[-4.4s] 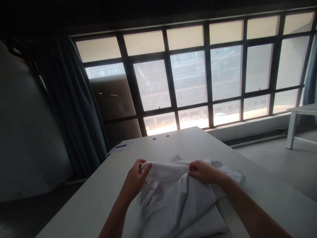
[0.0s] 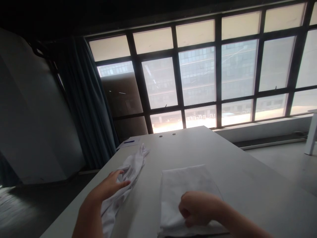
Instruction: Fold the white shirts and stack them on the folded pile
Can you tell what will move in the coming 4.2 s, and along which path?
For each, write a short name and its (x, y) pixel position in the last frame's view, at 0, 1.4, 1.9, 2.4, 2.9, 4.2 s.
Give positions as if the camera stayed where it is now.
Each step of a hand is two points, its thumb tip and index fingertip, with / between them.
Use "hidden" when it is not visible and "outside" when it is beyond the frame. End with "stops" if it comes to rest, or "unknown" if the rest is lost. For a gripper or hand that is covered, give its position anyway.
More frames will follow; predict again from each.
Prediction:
white shirt: (186, 193) (192, 180) (176, 198) (183, 192) (190, 191) (187, 193)
left hand: (129, 182)/(124, 174) (138, 158)/(141, 157) (162, 188)/(161, 181) (173, 198)/(172, 192) (180, 195)/(180, 183) (173, 186)/(179, 169)

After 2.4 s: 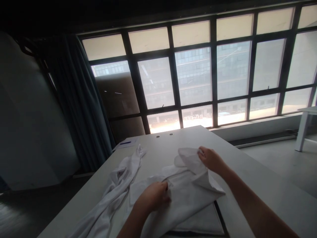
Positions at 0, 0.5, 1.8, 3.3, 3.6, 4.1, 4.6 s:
white shirt: (178, 193) (189, 190) (185, 192) (191, 191) (192, 192) (190, 197) (188, 196)
left hand: (168, 199)/(168, 193) (175, 197)/(176, 184) (168, 187)/(175, 169) (190, 224)/(188, 190) (171, 188)/(176, 184) (166, 223)/(171, 178) (178, 215)/(171, 162)
right hand: (199, 154)/(200, 156) (227, 151)/(227, 152) (197, 184)/(187, 188) unknown

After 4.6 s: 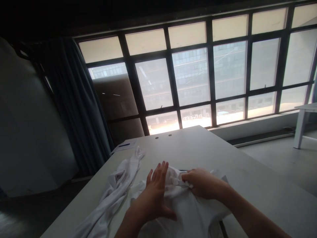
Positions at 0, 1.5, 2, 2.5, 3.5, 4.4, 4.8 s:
white shirt: (181, 202) (85, 180) (113, 185) (116, 187) stops
white shirt: (178, 201) (178, 201) (178, 201) (183, 200) (183, 179) (176, 200) (184, 194)
left hand: (176, 219)/(168, 165) (108, 176)/(110, 163) (124, 202)/(124, 181) unknown
right hand: (194, 189)/(187, 186) (140, 173)/(138, 160) outside/(160, 203) (181, 221)/(176, 210) unknown

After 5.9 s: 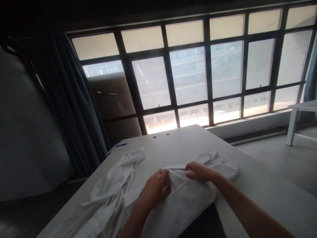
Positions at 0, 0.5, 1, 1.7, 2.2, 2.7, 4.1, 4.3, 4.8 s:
white shirt: (182, 194) (183, 195) (183, 199) (185, 197) (188, 197) (186, 196) (223, 180) (220, 177) (187, 178)
left hand: (167, 188)/(169, 173) (172, 204)/(173, 207) (176, 194)/(169, 198) (159, 172)/(160, 171) (161, 220)/(162, 183) (186, 219)/(190, 196) outside/(206, 207) outside/(192, 226) (147, 230)/(156, 184)
right hand: (188, 176)/(186, 171) (196, 181)/(188, 181) (191, 176)/(189, 179) (185, 183)/(180, 167) unknown

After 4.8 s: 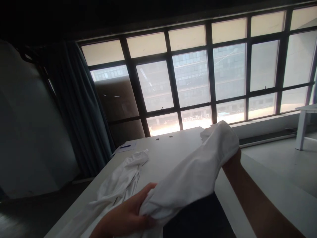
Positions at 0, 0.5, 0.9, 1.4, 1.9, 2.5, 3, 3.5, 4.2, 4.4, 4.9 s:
white shirt: (191, 177) (110, 189) (120, 190) stops
dark navy garment: (198, 219) (198, 219) (198, 219) (196, 199) (204, 200) (210, 189) (209, 193) (196, 169) (186, 186) (186, 186) (185, 189)
left hand: (153, 227)/(160, 185) (100, 214)/(102, 188) (123, 212)/(123, 192) unknown

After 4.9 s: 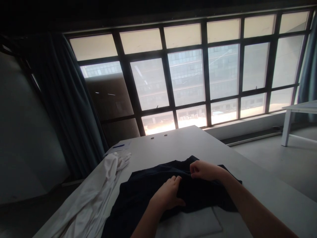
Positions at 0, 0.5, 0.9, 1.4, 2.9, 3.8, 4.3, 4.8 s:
dark navy garment: (176, 188) (178, 183) (174, 183) (170, 187) (116, 173) (85, 197) stops
white shirt: (191, 223) (191, 223) (191, 223) (191, 223) (191, 223) (191, 223) (178, 205) (185, 203)
left hand: (186, 209)/(183, 181) (176, 183)/(177, 184) (165, 199)/(161, 172) (157, 179)/(158, 177) unknown
right hand: (194, 177)/(193, 176) (208, 187)/(200, 173) (206, 168)/(202, 167) (196, 179)/(191, 150) (166, 124)/(169, 113) outside/(172, 209) (176, 182)/(174, 184) (196, 153)/(198, 153)

